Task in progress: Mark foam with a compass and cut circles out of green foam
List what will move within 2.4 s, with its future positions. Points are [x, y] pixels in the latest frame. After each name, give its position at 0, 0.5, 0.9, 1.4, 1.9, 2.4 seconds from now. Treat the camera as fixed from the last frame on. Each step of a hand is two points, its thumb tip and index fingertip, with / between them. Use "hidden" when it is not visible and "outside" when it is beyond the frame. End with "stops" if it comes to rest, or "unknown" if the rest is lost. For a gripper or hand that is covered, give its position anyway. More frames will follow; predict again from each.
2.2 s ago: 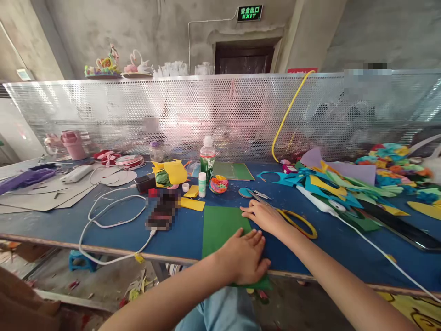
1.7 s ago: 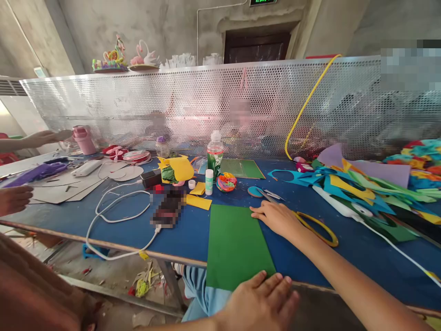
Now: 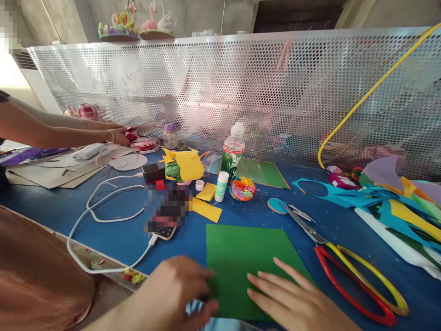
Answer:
green and white glue stick: [221, 187] [221, 187] [221, 187] [221, 187] [250, 222] [242, 198]
white plastic cap: [199, 185] [211, 192] [222, 199] [242, 211] [239, 201] [236, 191]
left hand: [217, 295]/[214, 288] [206, 185]/[200, 183] [207, 183]/[205, 178] [239, 217]/[242, 205] [251, 230]/[249, 216] [257, 200]/[247, 192]
right hand: [254, 329]/[242, 294] [205, 199]/[209, 201] [214, 202]/[211, 204] [277, 217]/[274, 220] [288, 204]/[287, 214] [288, 204]/[283, 208]

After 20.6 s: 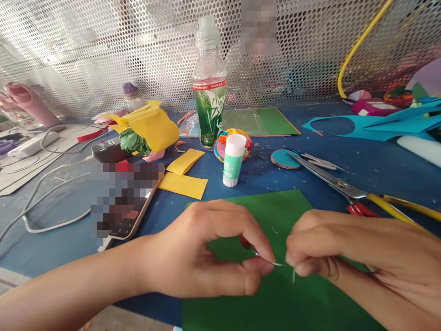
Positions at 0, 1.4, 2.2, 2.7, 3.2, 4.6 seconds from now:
white plastic cap: hidden [230, 219] [256, 228] [256, 229] [258, 233] [263, 237]
needle with thin white thread: [279, 265] [296, 195] [284, 216] [282, 225] [280, 231] [281, 233]
left hand: [270, 271]/[273, 272] [246, 205]/[234, 186] [253, 259]/[266, 220] [251, 259]/[271, 226] [252, 264]/[268, 230] [259, 260]/[277, 232]
right hand: [296, 254]/[301, 272] [315, 206]/[311, 199] [310, 238]/[292, 228] [313, 243]/[295, 240] [321, 238]/[289, 246] [299, 236]/[292, 254]

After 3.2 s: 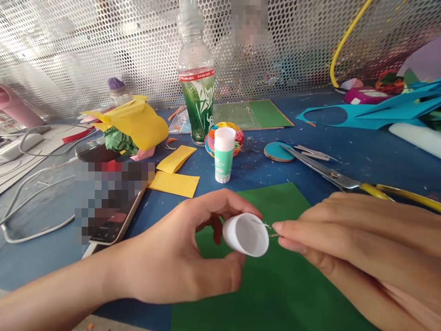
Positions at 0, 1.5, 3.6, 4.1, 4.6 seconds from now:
white plastic cap: [246, 234] [253, 238] [256, 231] [244, 219] [241, 234]
left hand: [241, 268]/[257, 230] [249, 262]/[268, 231] [247, 259]/[270, 220] [237, 236]/[255, 206] [244, 260]/[262, 230]
right hand: [312, 236]/[279, 246] [290, 235]/[283, 253] unknown

